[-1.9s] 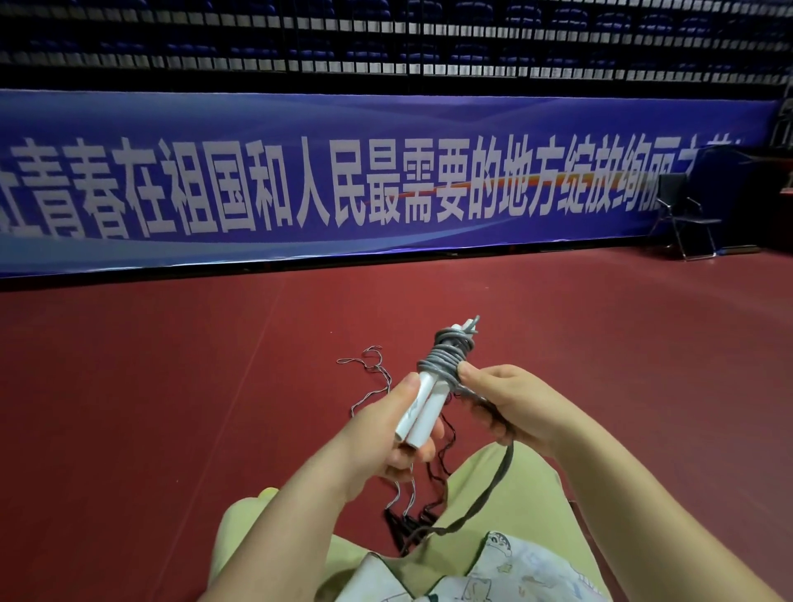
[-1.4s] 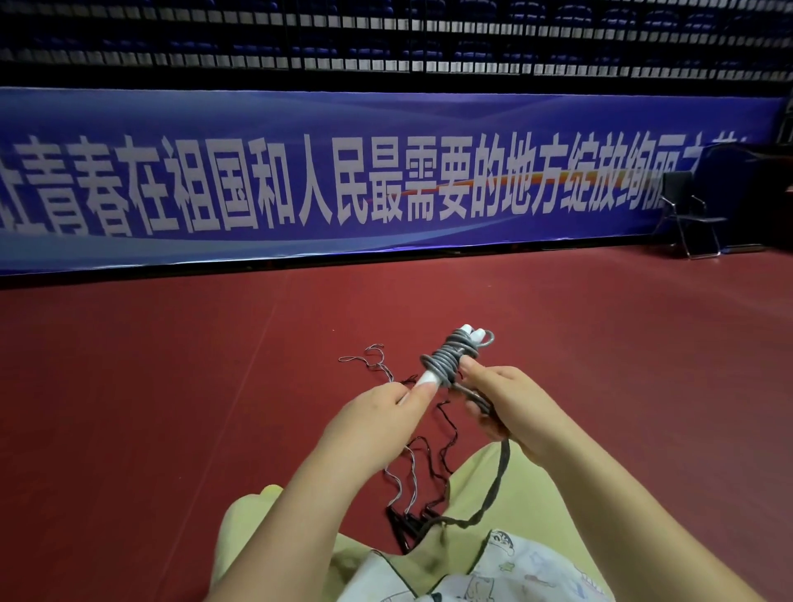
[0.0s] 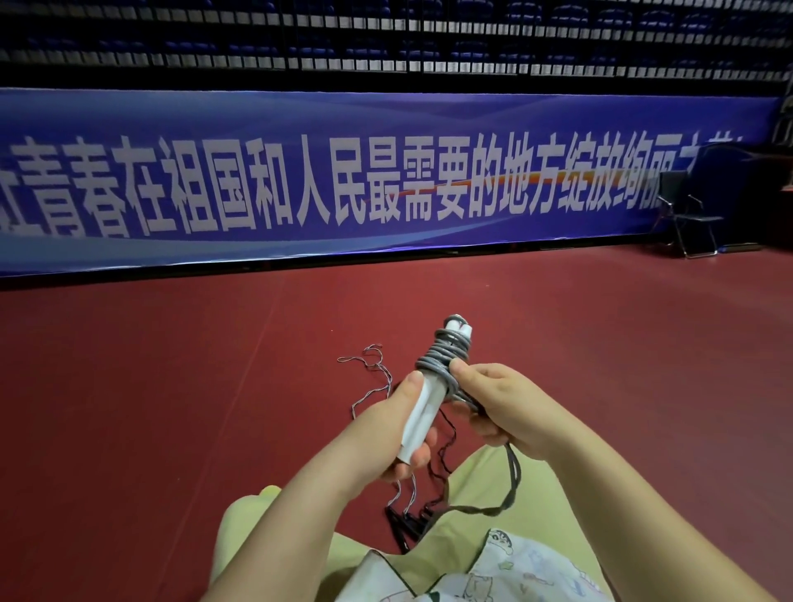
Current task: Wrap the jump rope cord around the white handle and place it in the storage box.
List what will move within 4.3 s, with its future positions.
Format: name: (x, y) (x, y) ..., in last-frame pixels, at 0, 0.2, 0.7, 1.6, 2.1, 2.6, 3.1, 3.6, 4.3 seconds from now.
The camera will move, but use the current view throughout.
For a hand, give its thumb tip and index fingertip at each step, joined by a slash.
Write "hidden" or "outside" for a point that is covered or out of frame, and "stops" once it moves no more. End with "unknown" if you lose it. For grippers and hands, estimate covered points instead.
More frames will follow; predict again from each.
gray jump rope with white handles: (435, 379) (433, 380) (425, 383) (455, 382) (444, 394) (433, 399) (455, 405) (449, 397) (428, 394)
left hand: (418, 368)/(438, 424) (420, 370)/(434, 427) (426, 382)/(386, 414) (422, 365)/(487, 444) (428, 381)/(446, 448) (434, 396)/(400, 430) (465, 425)/(453, 461) (424, 374)/(470, 444) (414, 380)/(425, 433)
right hand: (444, 358)/(442, 398) (444, 359)/(453, 406) (436, 360)/(437, 407) (469, 385)/(449, 380) (443, 369)/(468, 405) (436, 372)/(446, 432) (460, 389)/(442, 393) (459, 382)/(437, 391) (436, 367)/(450, 414)

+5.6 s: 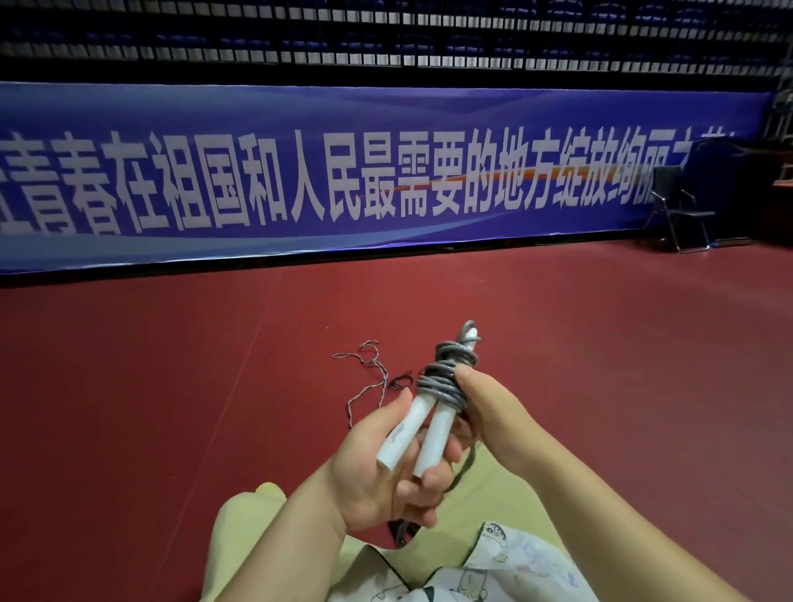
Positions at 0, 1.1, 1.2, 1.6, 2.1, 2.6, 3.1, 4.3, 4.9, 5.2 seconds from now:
gray jump rope with white handles: (439, 395) (416, 391) (417, 392) (421, 393) (449, 398) (428, 399) (430, 405) (448, 394) (431, 407) (445, 404)
left hand: (418, 384)/(466, 455) (413, 390)/(397, 435) (413, 392)/(392, 433) (428, 412)/(393, 411) (421, 383)/(479, 448) (411, 385)/(427, 443) (430, 401)/(406, 428) (419, 360)/(476, 439) (440, 407)/(414, 445) (446, 401)/(433, 434)
right hand: (442, 371)/(426, 394) (439, 370)/(448, 415) (436, 370)/(448, 412) (433, 363)/(461, 399) (451, 362)/(443, 375) (445, 361)/(456, 409) (434, 372)/(457, 413) (451, 376)/(425, 368) (431, 367)/(455, 426) (445, 359)/(461, 405)

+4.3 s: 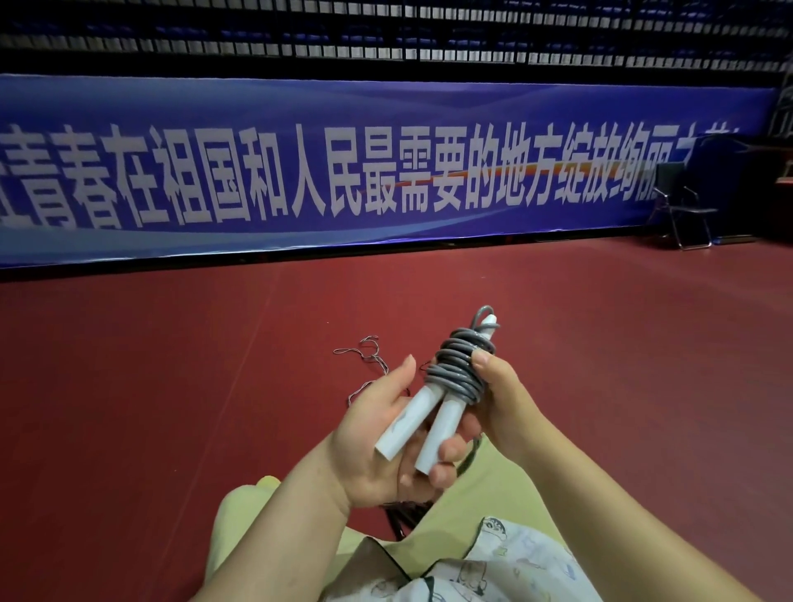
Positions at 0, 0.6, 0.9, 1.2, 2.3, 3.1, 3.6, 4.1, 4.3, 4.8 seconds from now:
gray jump rope with white handles: (450, 387) (432, 401) (446, 398) (463, 392) (445, 402) (456, 393) (447, 400) (456, 394) (449, 391) (444, 397)
left hand: (421, 354)/(477, 432) (441, 401)/(415, 438) (447, 395)/(434, 427) (439, 371)/(504, 443) (446, 401)/(420, 438) (459, 417)/(463, 431) (458, 429)/(422, 430) (435, 377)/(479, 453) (436, 378)/(462, 443) (449, 394)/(431, 445)
right hand: (453, 370)/(427, 361) (433, 361)/(456, 419) (447, 353)/(462, 399) (505, 368)/(445, 354) (448, 354)/(468, 398) (459, 332)/(454, 366) (443, 346)/(436, 389) (463, 347)/(449, 370) (457, 339)/(439, 368) (442, 348)/(444, 414)

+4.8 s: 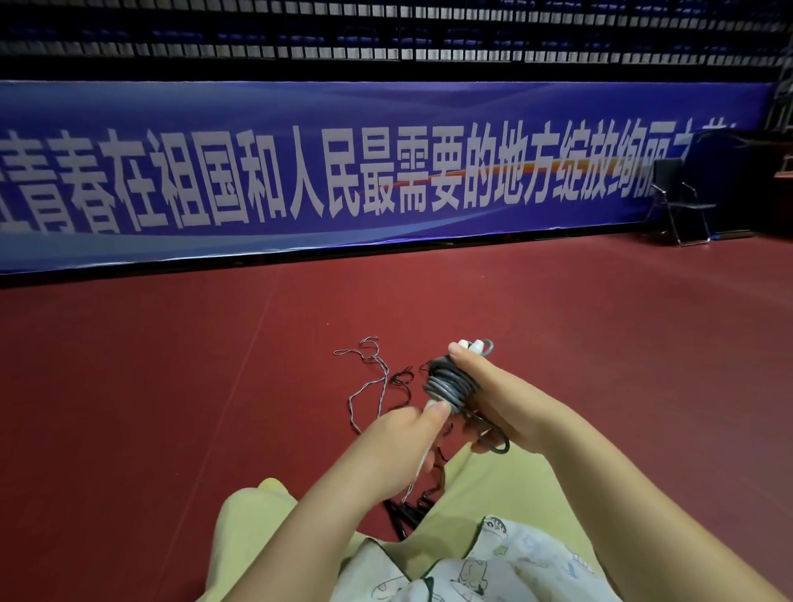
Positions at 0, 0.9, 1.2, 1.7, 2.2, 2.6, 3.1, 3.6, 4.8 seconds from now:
gray jump rope with white handles: (442, 397) (410, 404) (394, 398) (397, 390) (396, 385) (393, 403) (390, 414) (387, 424) (400, 428)
left hand: (447, 394)/(430, 445) (438, 401)/(430, 371) (412, 393)/(411, 374) (422, 382)/(416, 365) (417, 367)/(407, 358) (398, 363)/(404, 343) (401, 374)/(420, 360) (401, 385)/(427, 384) (418, 386)/(427, 374)
right hand: (439, 348)/(443, 414) (425, 379)/(419, 405) (447, 375)/(451, 387) (455, 352)/(441, 345) (440, 347)/(442, 340) (426, 347)/(424, 340) (427, 366)/(432, 327) (416, 365)/(423, 363) (436, 364)/(437, 374)

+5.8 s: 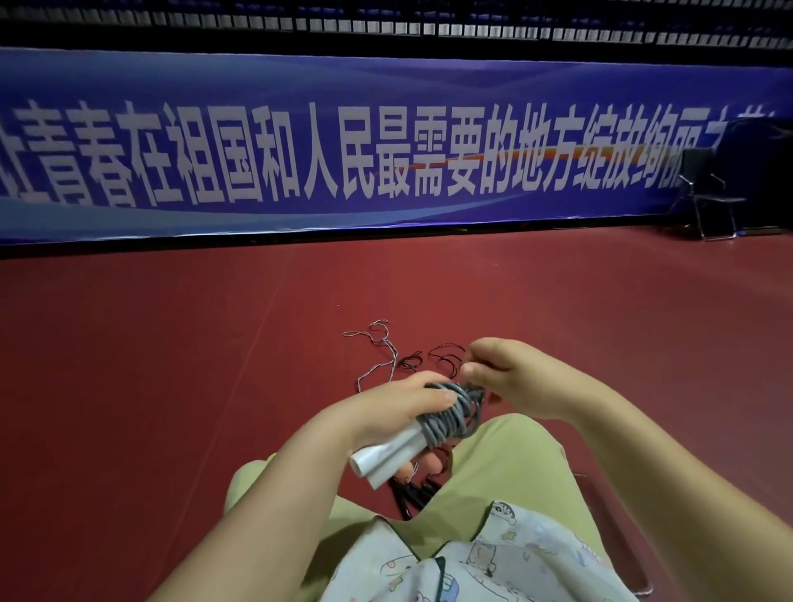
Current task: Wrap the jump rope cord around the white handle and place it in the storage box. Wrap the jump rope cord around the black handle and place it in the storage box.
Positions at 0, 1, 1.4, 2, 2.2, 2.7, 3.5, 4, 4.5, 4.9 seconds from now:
gray jump rope with white handles: (430, 427) (465, 355) (516, 372) (581, 500) (586, 531) (565, 499) hidden hidden hidden hidden
gray jump rope with black handles: (400, 500) (400, 500) (400, 500) (400, 500) (400, 500) (400, 500) (400, 500) (399, 502) (382, 437) (381, 365)
left hand: (456, 395)/(464, 390) (484, 349)/(489, 364) (516, 365)/(516, 378) (553, 445)/(550, 461) (551, 448)/(546, 466) (512, 410)/(508, 420) (396, 457)/(397, 472) (377, 473)/(380, 493) (388, 432)/(389, 438) (387, 368)/(387, 374)
right hand: (455, 365)/(470, 381) (479, 331)/(495, 343) (551, 379)/(537, 389) (567, 509)/(562, 510) (573, 528)/(568, 546) (519, 459)/(519, 469) (408, 455)/(408, 469) (386, 484)/(392, 486) (385, 417)/(389, 422) (393, 337)/(387, 351)

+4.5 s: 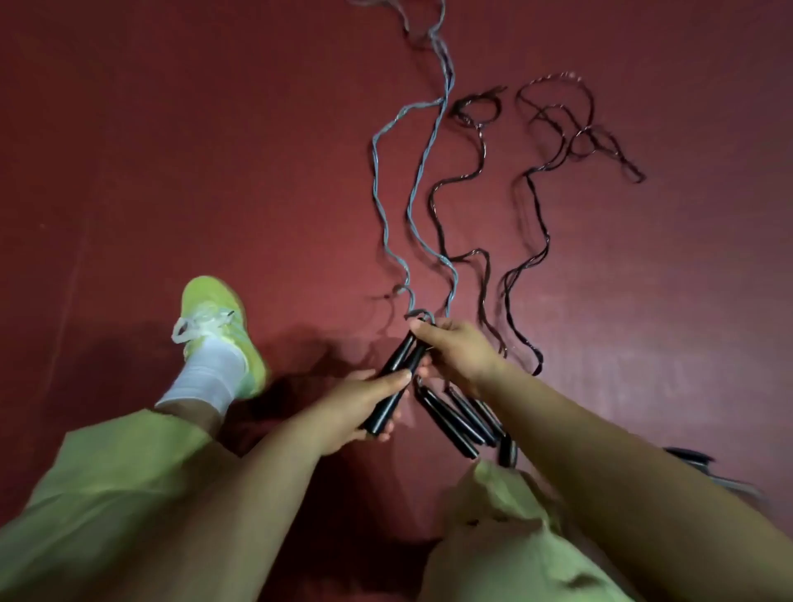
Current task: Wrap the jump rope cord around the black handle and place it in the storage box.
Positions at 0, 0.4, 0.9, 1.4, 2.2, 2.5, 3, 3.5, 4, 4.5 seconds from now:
gray jump rope with black handles: (394, 382) (441, 442) hidden hidden hidden hidden hidden hidden hidden hidden
left hand: (410, 376)/(408, 393) (484, 565)/(459, 468) unknown
right hand: (409, 322)/(414, 343) (535, 203)/(474, 251) unknown

